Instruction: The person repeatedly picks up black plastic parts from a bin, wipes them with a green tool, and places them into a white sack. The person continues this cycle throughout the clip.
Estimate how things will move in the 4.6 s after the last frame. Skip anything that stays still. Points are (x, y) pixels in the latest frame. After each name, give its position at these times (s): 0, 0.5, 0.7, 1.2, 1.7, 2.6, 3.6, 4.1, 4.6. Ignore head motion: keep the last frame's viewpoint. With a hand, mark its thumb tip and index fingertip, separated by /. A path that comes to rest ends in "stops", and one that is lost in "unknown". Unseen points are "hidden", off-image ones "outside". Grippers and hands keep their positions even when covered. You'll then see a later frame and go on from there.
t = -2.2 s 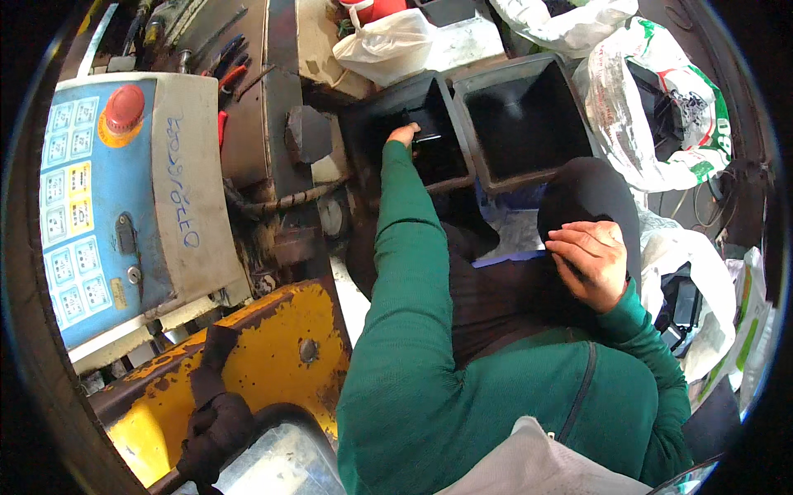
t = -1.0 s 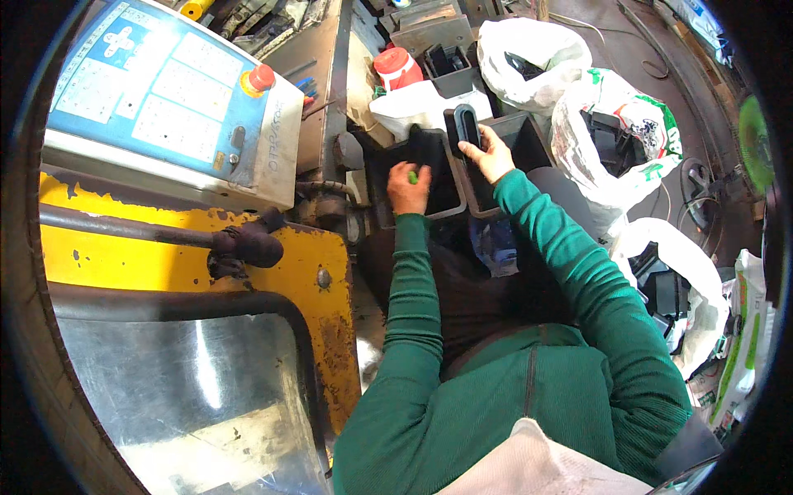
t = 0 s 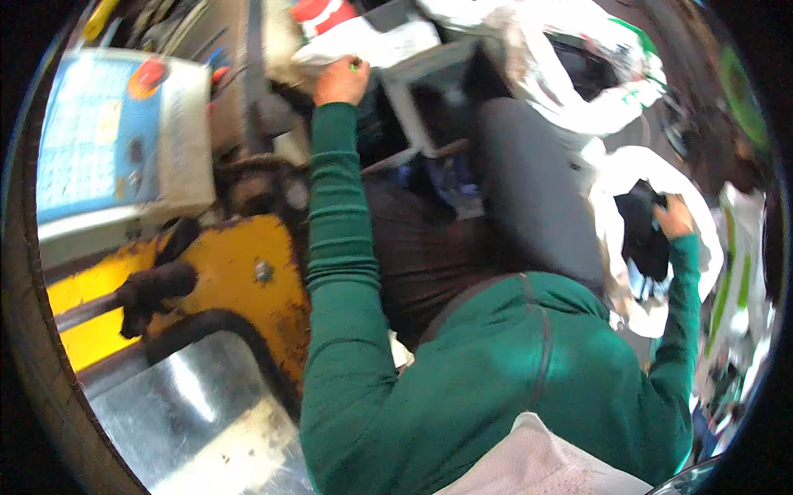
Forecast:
green utility knife: (354, 64) (337, 187) (340, 183) (347, 173) (356, 161) (336, 142) (362, 173) (400, 168) (518, 159)
black plastic flanged sleeve: hidden hidden (350, 145) (412, 67) (438, 49) (674, 245) hidden hidden hidden
black plastic flanged sleeve: hidden hidden hidden hidden hidden hidden hidden (359, 136) (612, 167)
left hand: (366, 69)/(359, 66) (359, 152)/(351, 153) (351, 139)/(339, 144) (369, 116)/(369, 116) (386, 132)/(379, 127) (354, 84)/(354, 87) (376, 144)/(374, 146) (353, 124)/(345, 128) (561, 152)/(564, 136)
right hand: (655, 210)/(661, 196) (481, 175)/(473, 160) (441, 147)/(428, 121) (409, 70)/(410, 71) (444, 39)/(434, 48) (664, 269)/(674, 250) (494, 171)/(483, 157) (493, 163)/(481, 140) (622, 190)/(634, 133)

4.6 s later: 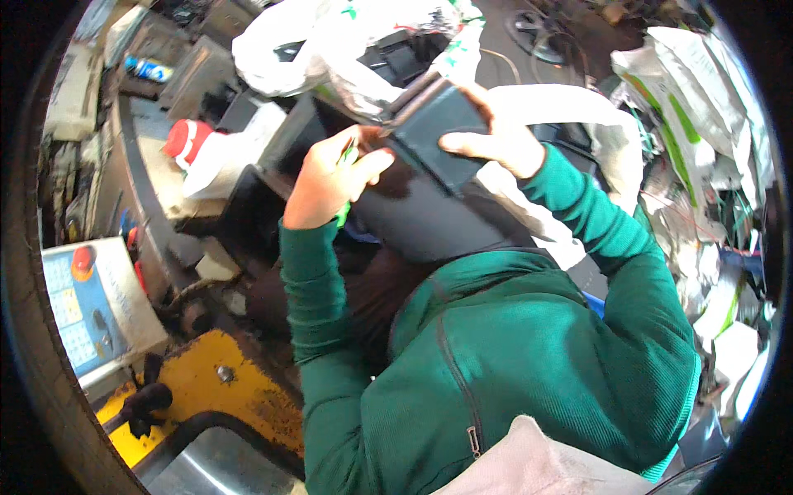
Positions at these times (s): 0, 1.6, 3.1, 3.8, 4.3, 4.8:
green utility knife: (346, 186) hidden (456, 154) (421, 150) (419, 135) (420, 106)
black plastic flanged sleeve: hidden hidden (561, 154) (639, 156) stops
left hand: (376, 155)/(378, 138) (287, 219)/(290, 225) (512, 130)/(508, 121) (460, 110)/(451, 108) (453, 93)/(443, 95) (499, 113)/(471, 82)
right hand: (451, 145)/(444, 86) (424, 210)/(414, 141) (633, 201)/(651, 178) (596, 229)/(593, 220) (610, 219)/(608, 221) (620, 157)/(601, 154)

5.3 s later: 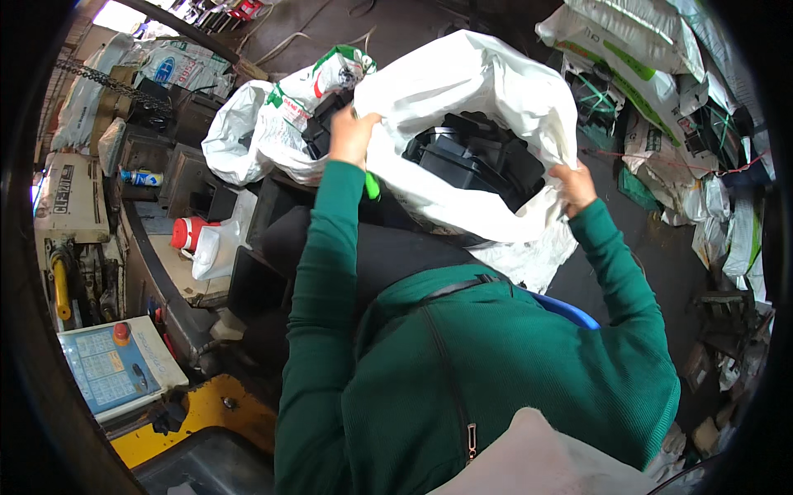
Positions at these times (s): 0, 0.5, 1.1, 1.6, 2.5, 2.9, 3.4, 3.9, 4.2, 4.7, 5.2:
green utility knife: (370, 183) (396, 166) (360, 210) (314, 311) (263, 367) (213, 490) outside outside outside hidden outside
plain white woven sack: (471, 155) (513, 153) (484, 168) (473, 157) stops
yellow sliding machine door with window: (204, 452) (204, 452) (204, 452) (204, 452) outside outside hidden hidden hidden hidden hidden
black plastic flanged sleeve: hidden hidden hidden hidden hidden hidden hidden outside outside outside (244, 399)
left hand: (382, 112)/(383, 107) (412, 92)/(416, 91) (392, 143)/(363, 121) (266, 266)/(270, 238) (216, 354)/(216, 350) outside outside outside outside unknown
right hand: (552, 170)/(549, 159) (611, 187)/(608, 168) (548, 122)/(521, 83) (427, 207)/(392, 188) (202, 476)/(188, 474) outside (181, 285)/(182, 286) (254, 200)/(252, 201) (261, 206)/(261, 206) (219, 294)/(203, 281) (222, 392)/(202, 381)

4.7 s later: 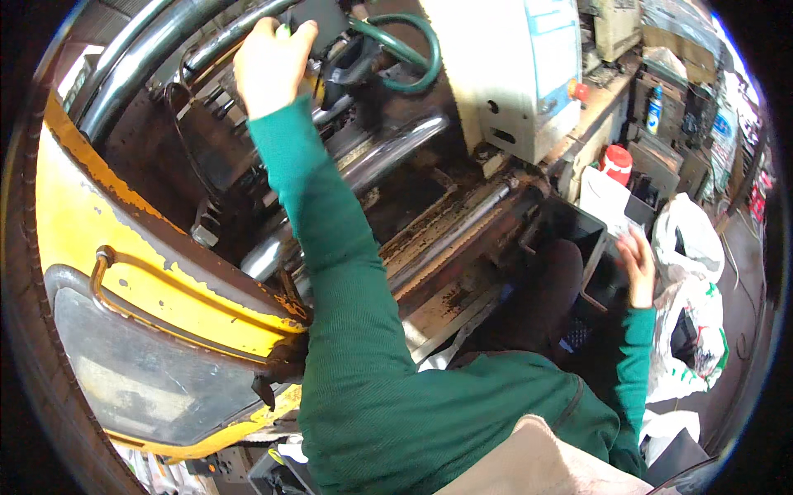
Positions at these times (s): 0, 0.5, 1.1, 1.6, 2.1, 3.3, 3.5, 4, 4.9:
green utility knife: (285, 30) (429, 254) (244, 271) (409, 226) (546, 133) (597, 323) (599, 312) (601, 284) (660, 293)
yellow sliding machine door with window: (155, 346) (155, 346) (279, 332) (306, 267) (369, 173) (428, 183) stops
black plastic flanged sleeve: (347, 59) (592, 301) (645, 327) (649, 320) (654, 335) (643, 338) (641, 327) (645, 313) (657, 325)
plain black plastic sleeve: (317, 21) (559, 211) (619, 278) (630, 280) (633, 299) (580, 363) stops
left hand: (310, 26)/(277, 29) (391, 184)/(403, 160) (171, 245)/(193, 227) (388, 123)/(393, 114) (569, 64)/(561, 48) (634, 326)/(638, 324) (636, 322)/(643, 312) (646, 300)/(648, 289) (661, 307)/(681, 306)
right hand: (625, 251)/(632, 229) (620, 297)/(609, 251) (659, 312)/(655, 286) (662, 303)/(662, 283) (677, 318)/(667, 297) (663, 320)/(656, 311) (658, 309)/(659, 301) (662, 298)/(665, 301) (666, 305)/(662, 292)

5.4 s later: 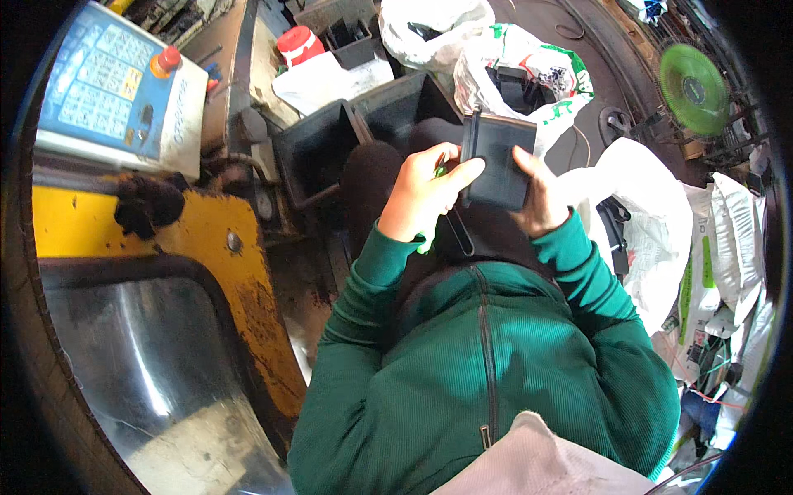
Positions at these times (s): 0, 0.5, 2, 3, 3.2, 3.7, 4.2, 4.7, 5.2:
green utility knife: (432, 210) (420, 201) (406, 159) (399, 156) (396, 146) (415, 129) (451, 149) (418, 129) (323, 109)
black plastic flanged sleeve: (498, 162) (486, 163) (477, 158) hidden hidden hidden hidden hidden hidden
plain black plastic sleeve: (456, 233) (456, 233) (456, 233) (458, 199) (455, 169) (460, 151) (457, 126) (457, 130) (514, 73)
left hand: (471, 164)/(467, 161) (436, 209)/(429, 186) (444, 153)/(431, 146) (422, 158)/(432, 152) (419, 139)/(423, 128) (437, 130)/(421, 113) (468, 146)/(451, 144) (428, 121)/(414, 128) (327, 93)/(330, 110)
right hand: (524, 151)/(493, 137) (500, 129)/(481, 135) (477, 130)/(462, 142) (503, 186)/(490, 147) (478, 158)/(470, 136) (471, 151)/(467, 116) (467, 149)/(468, 109) (464, 149)/(465, 114) (495, 81)/(520, 63)

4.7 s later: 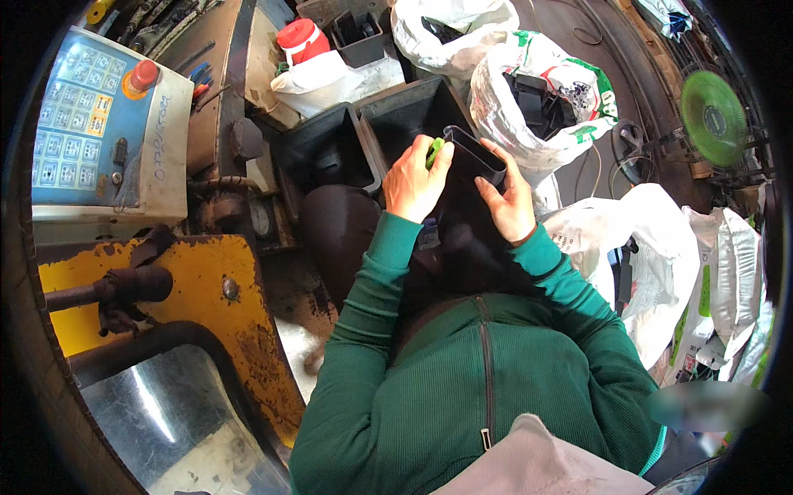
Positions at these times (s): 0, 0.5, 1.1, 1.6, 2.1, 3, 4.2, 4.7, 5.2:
green utility knife: (432, 153) (325, 121) (310, 204) (313, 185) (318, 162) hidden (306, 161) (400, 194) (639, 265)
plain black plastic sleeve: (475, 155) (542, 92) hidden hidden hidden hidden hidden hidden hidden
black plastic flanged sleeve: hidden hidden hidden hidden (335, 152) (428, 104) (436, 97) (724, 244) hidden
black plastic flanged sleeve: hidden hidden hidden hidden hidden hidden (330, 136) (431, 104) (673, 269)
left hand: (445, 146)/(427, 150) (330, 104)/(334, 121) (335, 181)/(330, 180) (332, 179)/(324, 180) (332, 160)/(325, 165) (361, 175)/(357, 176) (314, 156)/(314, 151) (396, 151)/(396, 102) (641, 281)/(664, 253)
right hand: (482, 182)/(487, 143) (521, 102)/(550, 83) (431, 117)/(432, 92) (424, 115)/(419, 99) (411, 127)/(410, 104) (440, 106)/(439, 104) (453, 99)/(449, 97) (735, 281)/(747, 242) (685, 329)/(691, 316)

